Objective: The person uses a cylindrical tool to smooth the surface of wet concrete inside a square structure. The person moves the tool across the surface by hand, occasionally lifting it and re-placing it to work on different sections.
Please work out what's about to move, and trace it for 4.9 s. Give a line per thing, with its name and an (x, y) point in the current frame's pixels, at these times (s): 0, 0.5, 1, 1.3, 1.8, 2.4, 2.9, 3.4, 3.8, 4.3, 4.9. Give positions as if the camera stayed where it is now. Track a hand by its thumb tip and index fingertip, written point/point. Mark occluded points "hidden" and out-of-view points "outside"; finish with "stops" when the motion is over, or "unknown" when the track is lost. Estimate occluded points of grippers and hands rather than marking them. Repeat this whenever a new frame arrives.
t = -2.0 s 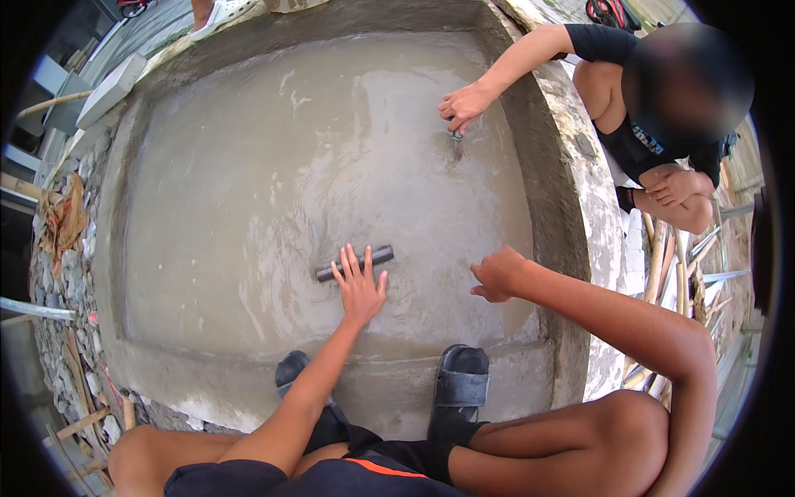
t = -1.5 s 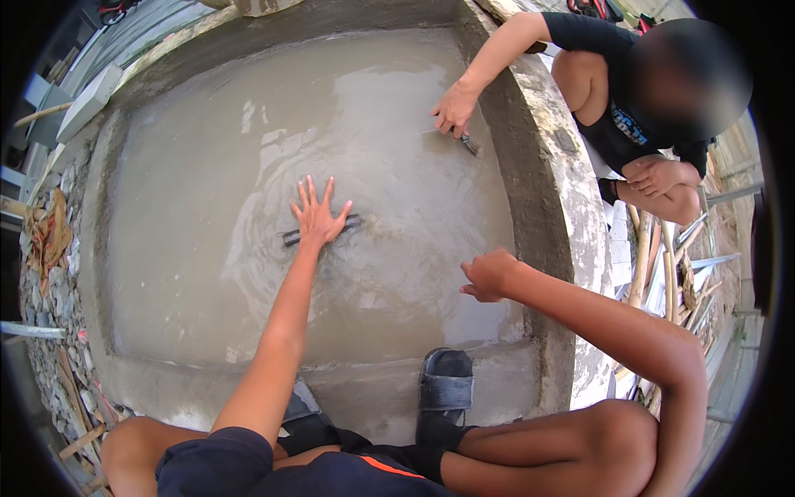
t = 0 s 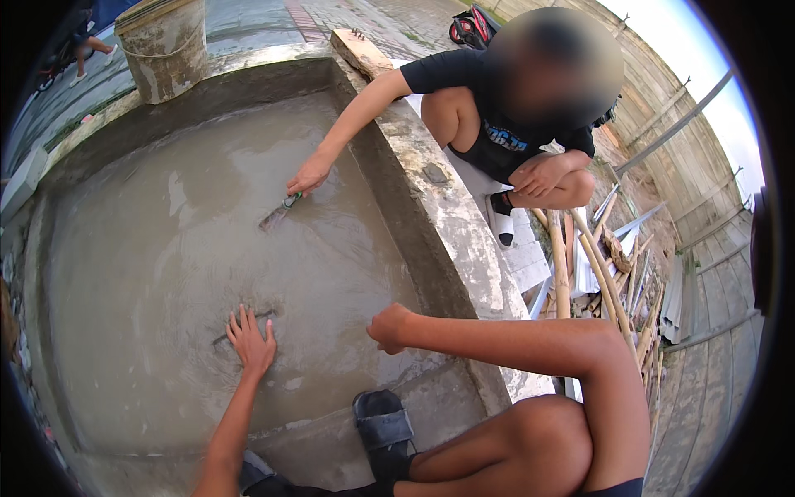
short dark gray pipe: (245, 327) (247, 326) (252, 334) (255, 339) (247, 325) (250, 330) (256, 339) (242, 302) (247, 311) (261, 339) (263, 344)
left hand: (269, 325)/(247, 308) (267, 312)/(245, 298) (265, 296)/(240, 277) (285, 339)/(263, 318) (266, 307)/(246, 287) (285, 321)/(261, 297) (292, 334)/(272, 312) (267, 268)/(251, 240) (273, 284)/(243, 260) (306, 349)/(278, 322) (273, 352)/(257, 335)
right hand: (393, 345)/(388, 339) (387, 343)/(385, 336) (390, 346)/(391, 338) (389, 341)/(389, 334) (380, 345)/(383, 335) (380, 345)/(388, 333) (371, 345)/(376, 330) (383, 343)/(391, 331) (375, 326)/(381, 318) (349, 344)/(353, 334) (346, 343)/(352, 333)

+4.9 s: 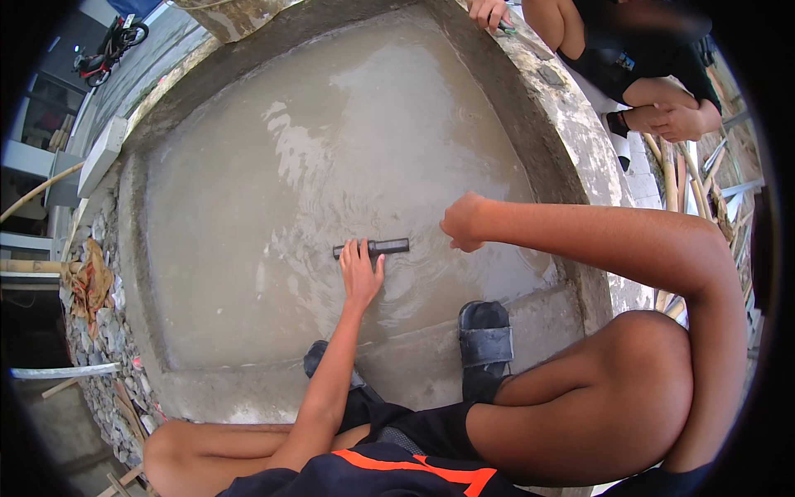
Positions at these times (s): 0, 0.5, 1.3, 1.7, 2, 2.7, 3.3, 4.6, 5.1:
short dark gray pipe: (371, 248) (373, 246) (365, 246) (370, 246) (370, 249) (378, 237) (404, 242) (368, 225) (411, 235)
left hand: (382, 258)/(367, 239) (389, 252)/(380, 235) (364, 226)/(363, 235) (384, 230)/(376, 240) (383, 234)/(374, 242) (390, 234)/(369, 222) (483, 262)/(463, 226) (381, 226)/(348, 213) (481, 259)/(462, 246)
right hand: (460, 246)/(467, 236) (487, 251)/(497, 242) (486, 243)/(498, 232) stops

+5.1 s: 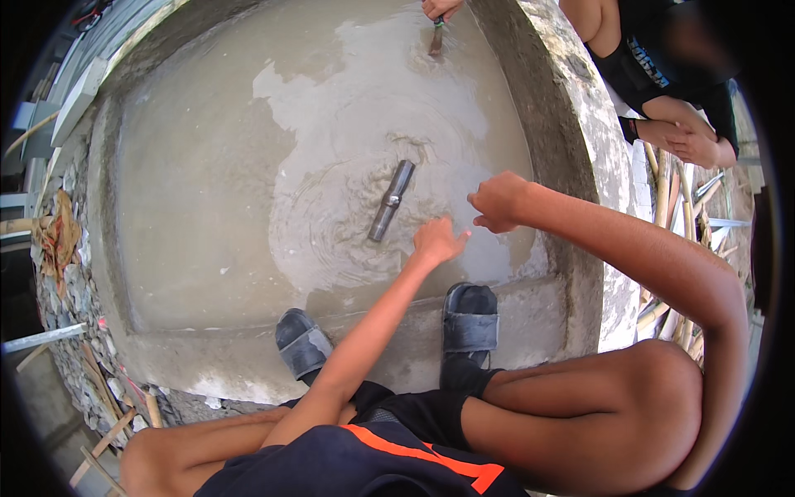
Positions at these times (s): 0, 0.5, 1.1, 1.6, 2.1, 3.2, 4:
short dark gray pipe: (393, 201) (396, 200) (340, 187) (379, 189) (394, 190) stops
left hand: (466, 237)/(447, 219) (418, 192)/(409, 194) (342, 189)/(308, 178) (451, 224)/(419, 195) (409, 181)/(398, 178) (442, 229)/(420, 199) (427, 213)/(407, 183)

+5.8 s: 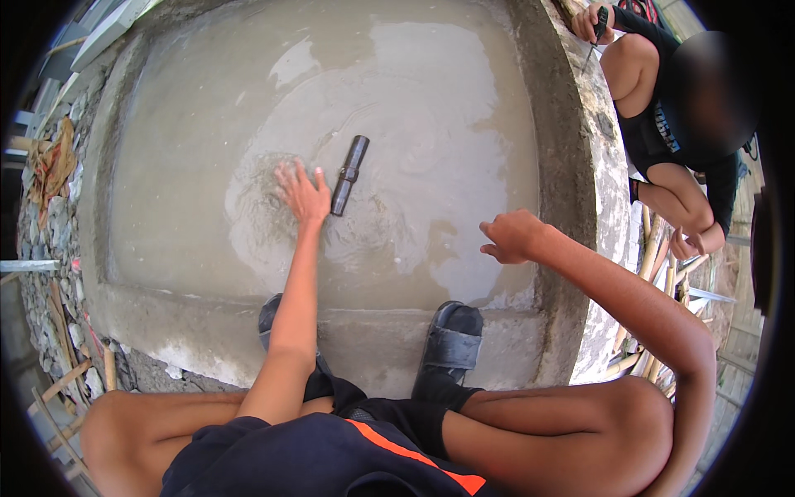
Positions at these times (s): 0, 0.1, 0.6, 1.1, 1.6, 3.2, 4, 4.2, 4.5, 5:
short dark gray pipe: (350, 175) (348, 174) (388, 186) (391, 182) (346, 171) (371, 176) (347, 172) (341, 171) (350, 172) (386, 174)
left hand: (319, 172)/(294, 160) (339, 169)/(314, 155) (451, 224)/(441, 193) (390, 188)/(381, 160) (321, 157)/(298, 142) (401, 190)/(385, 167) (358, 176)/(336, 154) (345, 175)/(317, 155) (381, 181)/(357, 157) (399, 184)/(373, 153)
right hand: (486, 250)/(496, 237) (485, 250)/(497, 237) (489, 252)/(499, 239) (484, 254)/(495, 244) (485, 255)/(496, 247) (473, 249)/(480, 241) (472, 248)/(481, 239) (473, 248)/(482, 240) (472, 247)/(482, 240) (478, 248)/(489, 235)

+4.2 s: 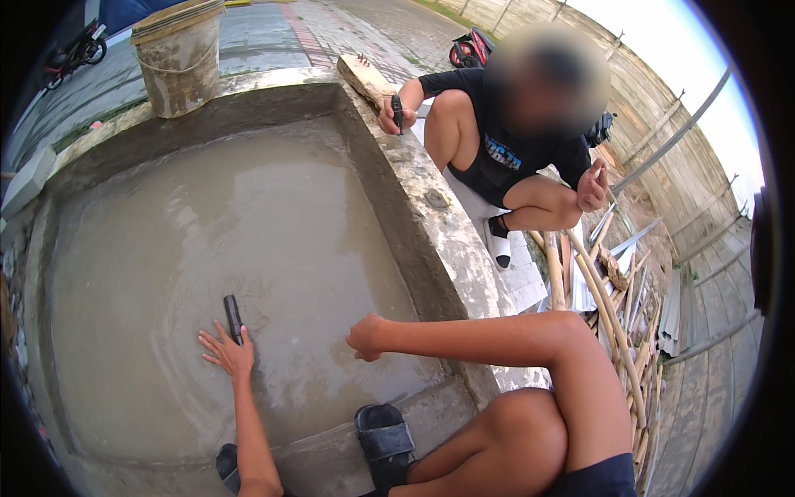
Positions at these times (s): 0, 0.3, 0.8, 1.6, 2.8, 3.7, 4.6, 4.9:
short dark gray pipe: (236, 331) (243, 330) (271, 323) (257, 315) (304, 322) (301, 332) (296, 345) (297, 343)
left hand: (240, 333)/(213, 322) (270, 330)/(244, 316) (285, 328)/(255, 308) (269, 328)/(247, 317) (306, 328)/(292, 309) (302, 331)/(304, 340) (307, 334)/(308, 354) (303, 332)/(305, 354)
right hand: (360, 358)/(367, 348) (359, 357)/(367, 348) (365, 356)/(371, 342) (366, 347)/(369, 328) (373, 347)/(377, 329) (368, 356)/(373, 338) (374, 359)/(378, 341) (374, 363)/(374, 342)

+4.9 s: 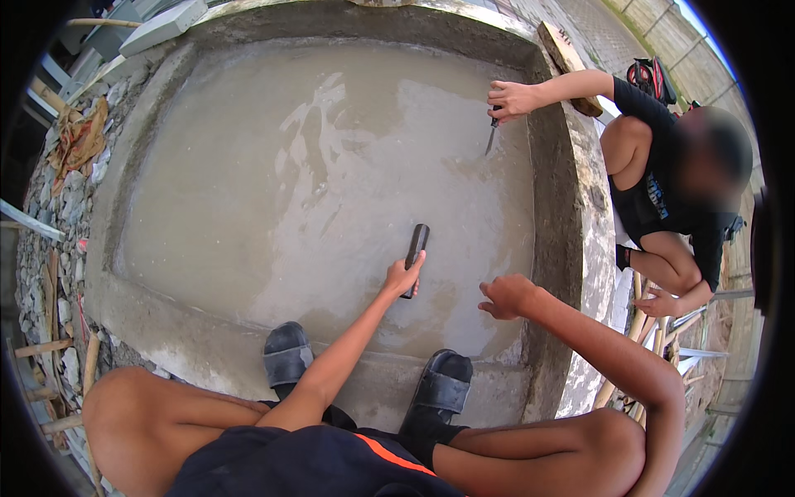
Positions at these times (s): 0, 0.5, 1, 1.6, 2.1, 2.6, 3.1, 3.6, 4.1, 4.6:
short dark gray pipe: (414, 261) (414, 253) (401, 230) (409, 230) (440, 249) (442, 289) (418, 278) (410, 275) (411, 275) (416, 283)
left hand: (425, 254)/(415, 275) (428, 254)/(418, 260) (413, 242)/(407, 225) (422, 242)/(424, 218) (430, 256)/(443, 232) (438, 311)/(436, 291) (428, 287)/(414, 277) (417, 284)/(407, 269) (427, 280)/(429, 264) (428, 292)/(441, 276)
right hand: (479, 316)/(488, 295) (479, 308)/(491, 296) (474, 304)/(486, 297) (448, 287)/(453, 247) (447, 282)/(445, 250) (460, 295)/(456, 274) (483, 303)/(482, 295) (482, 304)/(483, 299) (488, 306)/(486, 302) (494, 311)/(492, 306)

